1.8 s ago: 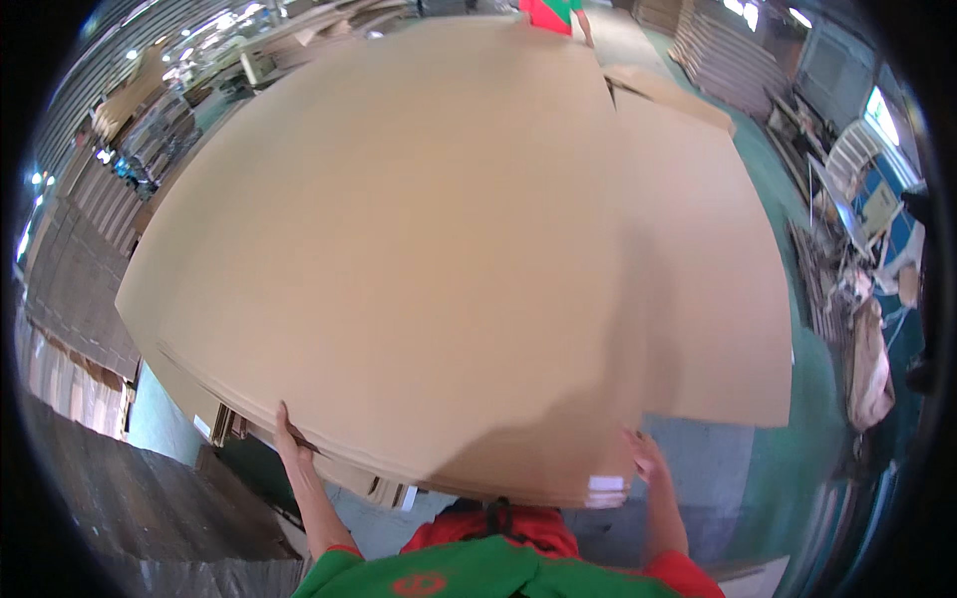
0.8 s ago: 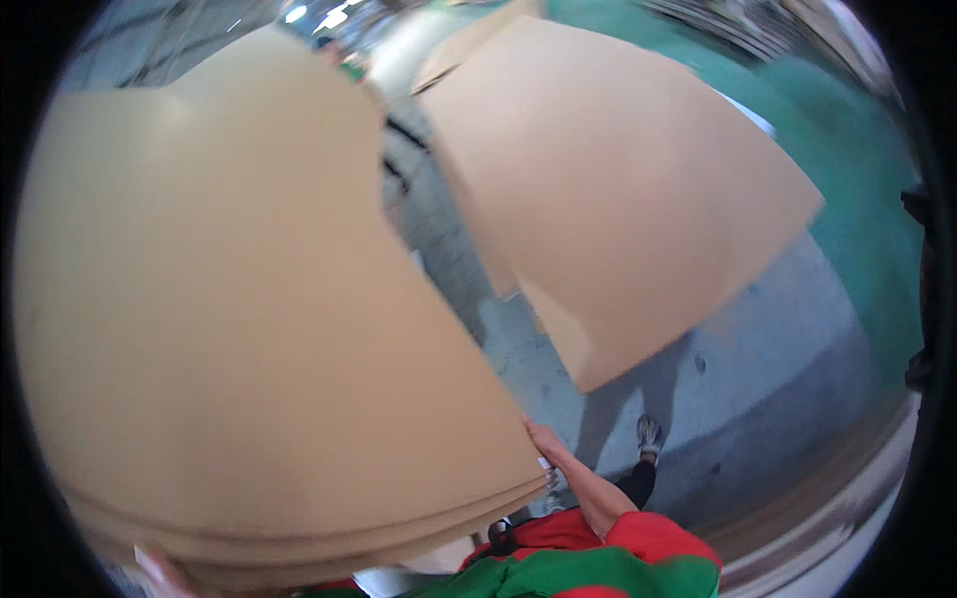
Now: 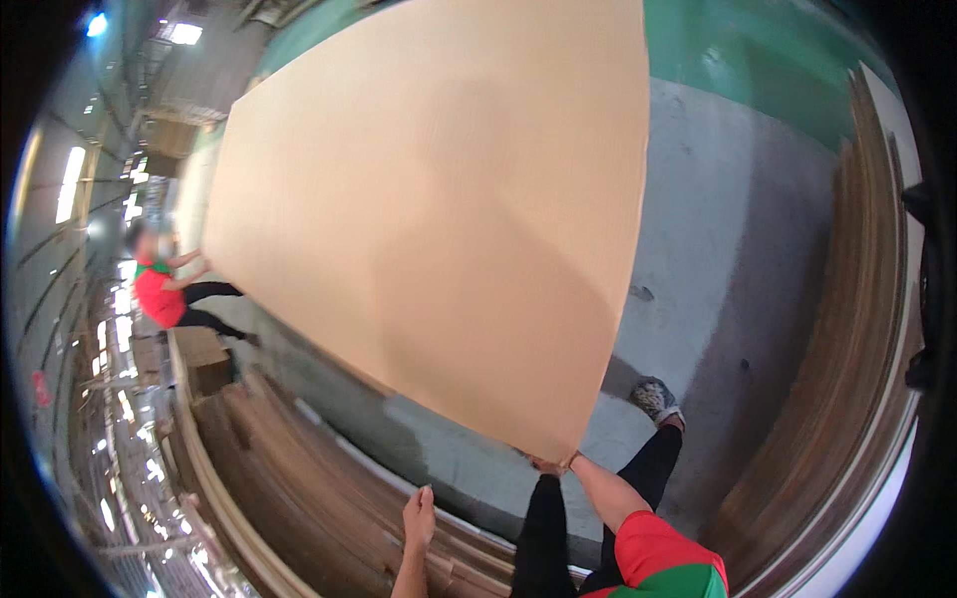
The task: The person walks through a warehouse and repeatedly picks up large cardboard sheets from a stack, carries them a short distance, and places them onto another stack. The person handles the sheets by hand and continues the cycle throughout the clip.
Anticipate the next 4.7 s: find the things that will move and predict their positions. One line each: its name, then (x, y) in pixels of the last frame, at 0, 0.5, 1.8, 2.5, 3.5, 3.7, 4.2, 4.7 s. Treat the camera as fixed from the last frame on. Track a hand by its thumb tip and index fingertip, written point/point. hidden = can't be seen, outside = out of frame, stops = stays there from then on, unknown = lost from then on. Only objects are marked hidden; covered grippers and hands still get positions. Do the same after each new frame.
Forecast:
bundle of large brown cardboard sheets: (441, 202) (443, 241) (344, 230) (345, 213) stops
left hand: (425, 489)/(428, 489) (478, 391)/(479, 404) (448, 397)/(457, 396) outside/(615, 597) outside outside outside outside
right hand: (528, 441)/(526, 450) (630, 327)/(613, 328) (639, 444)/(651, 439) (634, 490)/(641, 484) outside outside/(573, 591) outside outside

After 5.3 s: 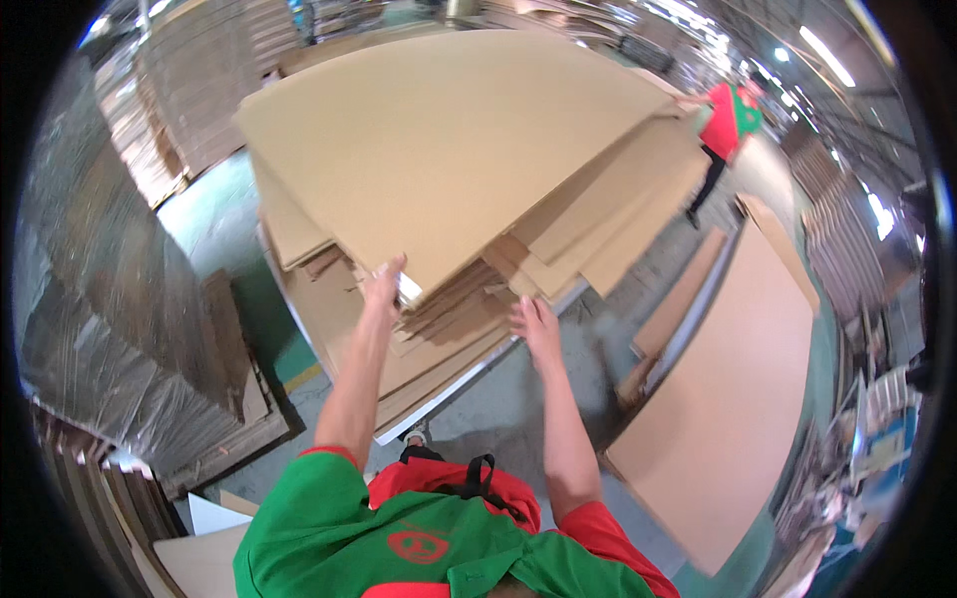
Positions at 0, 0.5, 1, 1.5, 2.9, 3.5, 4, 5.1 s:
bundle of large brown cardboard sheets: (449, 135) (545, 221) (531, 232) (595, 228) (720, 449) (711, 432) (716, 416) (739, 386)
left hand: (401, 255)/(406, 261) (407, 391)/(442, 396) (374, 267)/(371, 278) (438, 197)/(437, 195) (641, 403)/(628, 411) (626, 395)/(612, 406) (629, 417)/(613, 424) (435, 423)/(429, 430)
right hand: (527, 301)/(521, 302) (600, 446)/(597, 432) (640, 481)/(627, 492) (641, 481)/(618, 492) (554, 449)/(547, 450) (610, 485)/(594, 481) (626, 495)/(610, 493) (627, 507)/(621, 509)

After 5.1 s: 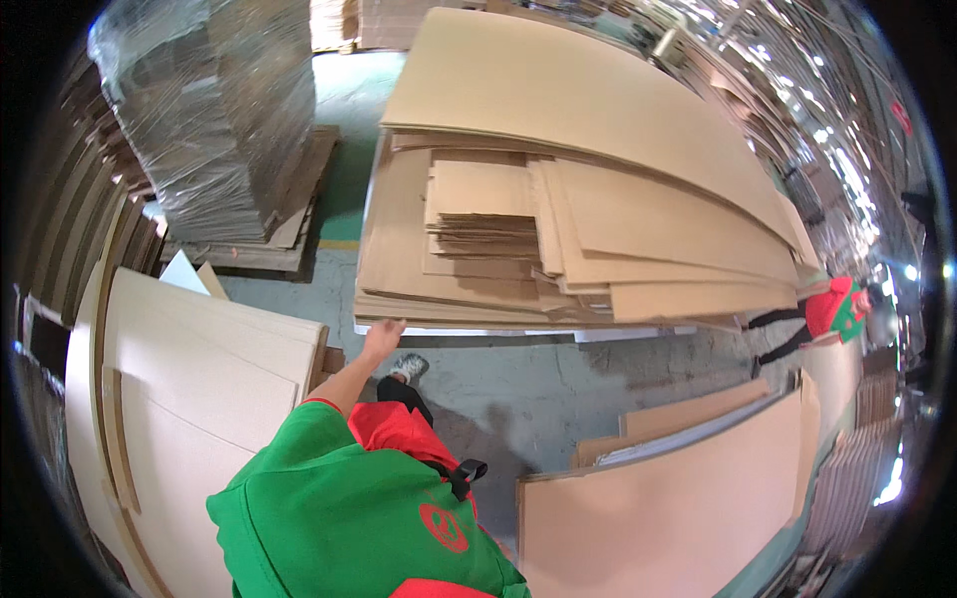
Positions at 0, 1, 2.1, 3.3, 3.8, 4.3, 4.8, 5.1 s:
bundle of large brown cardboard sheets: (591, 105) (530, 79) (608, 156) (636, 256) (631, 248) (634, 264) (640, 260) (663, 273)
left hand: (404, 322)/(396, 329) (408, 118)/(409, 131) (446, 224)/(453, 228) (415, 158)/(422, 166) (409, 187)/(424, 200) (402, 260)/(422, 273) (420, 269)/(438, 277) (401, 281)/(420, 288)
right hand: (500, 540)/(494, 539) (457, 478)/(454, 483) (465, 409)/(460, 407) (503, 476)/(489, 476) (525, 475)/(510, 475) (478, 410)/(468, 409) (557, 466)/(533, 457) (646, 490)/(649, 507)

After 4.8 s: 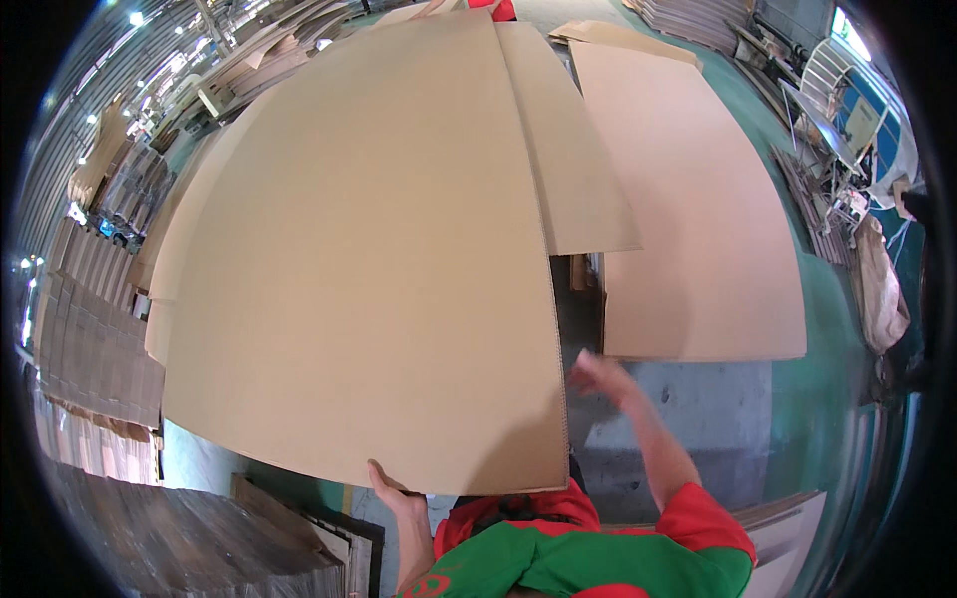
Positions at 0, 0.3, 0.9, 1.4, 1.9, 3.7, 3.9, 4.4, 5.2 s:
bundle of large brown cardboard sheets: (374, 254) (390, 231) (391, 168) (322, 205) (321, 216) (402, 204) (422, 177) (656, 12) (705, 275)
large thin brown cardboard sheet: (568, 149) (568, 149) (527, 168) (484, 93) (450, 168) stops
left hand: (365, 468)/(375, 447) (376, 485)/(385, 464) (262, 485)/(274, 469) (255, 441)/(269, 425) (275, 440)/(289, 424) (179, 393)/(187, 370) (89, 441)/(111, 383) unknown
right hand: (585, 356)/(571, 374) (633, 243)/(652, 240) (576, 248)/(575, 246) (399, 307)/(396, 304) (443, 313)/(427, 327) (652, 383)/(633, 394) (654, 389)/(632, 399) (639, 401)/(603, 412) (576, 415)/(559, 416)

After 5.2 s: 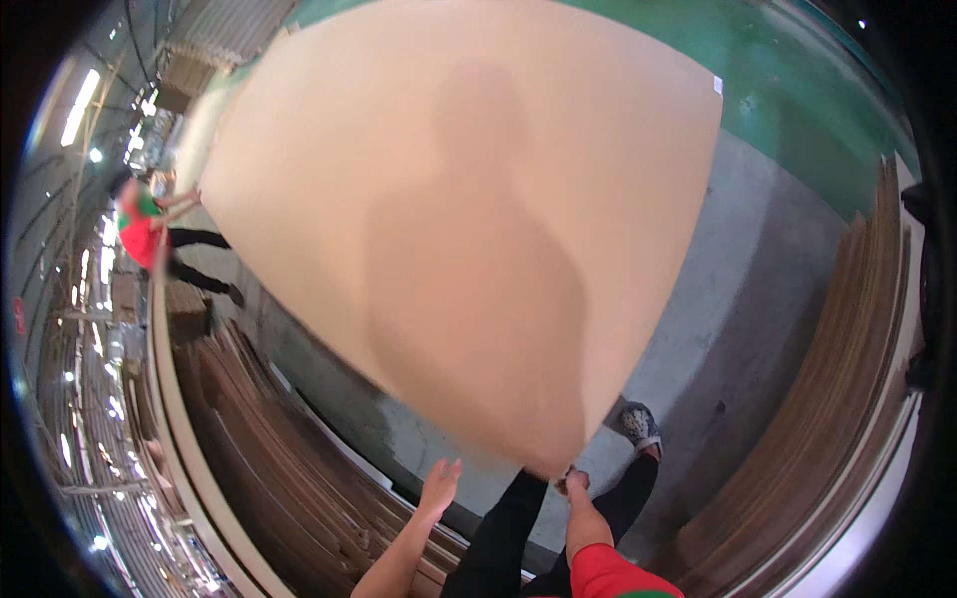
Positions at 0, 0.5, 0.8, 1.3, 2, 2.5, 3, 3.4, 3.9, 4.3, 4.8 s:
bundle of large brown cardboard sheets: (471, 202) (396, 241) (388, 254) (371, 248) (332, 232) (329, 222) stops
large corrugated cardboard sheet: hidden hidden hidden hidden (219, 545) (219, 545) (219, 545) outside outside outside outside
left hand: (455, 461)/(444, 458) (458, 403)/(461, 412) (454, 398)/(463, 406) (428, 396)/(443, 404) (437, 388)/(444, 399) (454, 535)/(468, 530) outside outside outside outside outside
right hand: (575, 458)/(565, 472) (638, 370)/(627, 373) (639, 333)/(639, 335) (601, 327)/(595, 330) (598, 331)/(603, 342) (540, 472)/(546, 462) (542, 511)/(552, 516) outside outside outside outside

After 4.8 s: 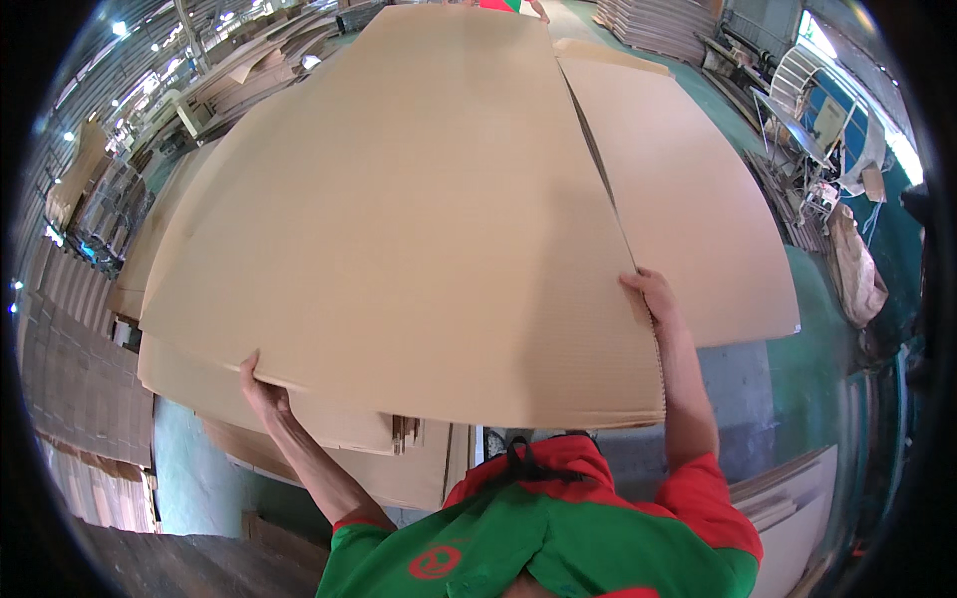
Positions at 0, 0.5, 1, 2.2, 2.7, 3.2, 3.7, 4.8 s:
large corrugated cardboard sheet: (419, 224) (422, 125) (690, 210) (698, 224) (691, 227) (695, 219) (686, 191) (686, 191)
large thin brown cardboard sheet: (524, 135) (524, 135) (524, 135) (524, 135) (524, 135) (524, 135) (524, 135) (432, 129)
left hand: (252, 356)/(259, 341) (404, 175)/(381, 227) (869, 193)/(854, 178) (561, 327)/(544, 339) (604, 276)/(592, 283) (625, 279)/(610, 283) (639, 340)/(624, 353) (532, 439)/(532, 445)
right hand: (622, 275)/(613, 274) (686, 313)/(690, 308) (683, 347)/(687, 336) (626, 360)/(620, 365) (675, 354)/(664, 367) (696, 345)/(682, 356) (689, 355)/(691, 361) (613, 186)/(609, 196)

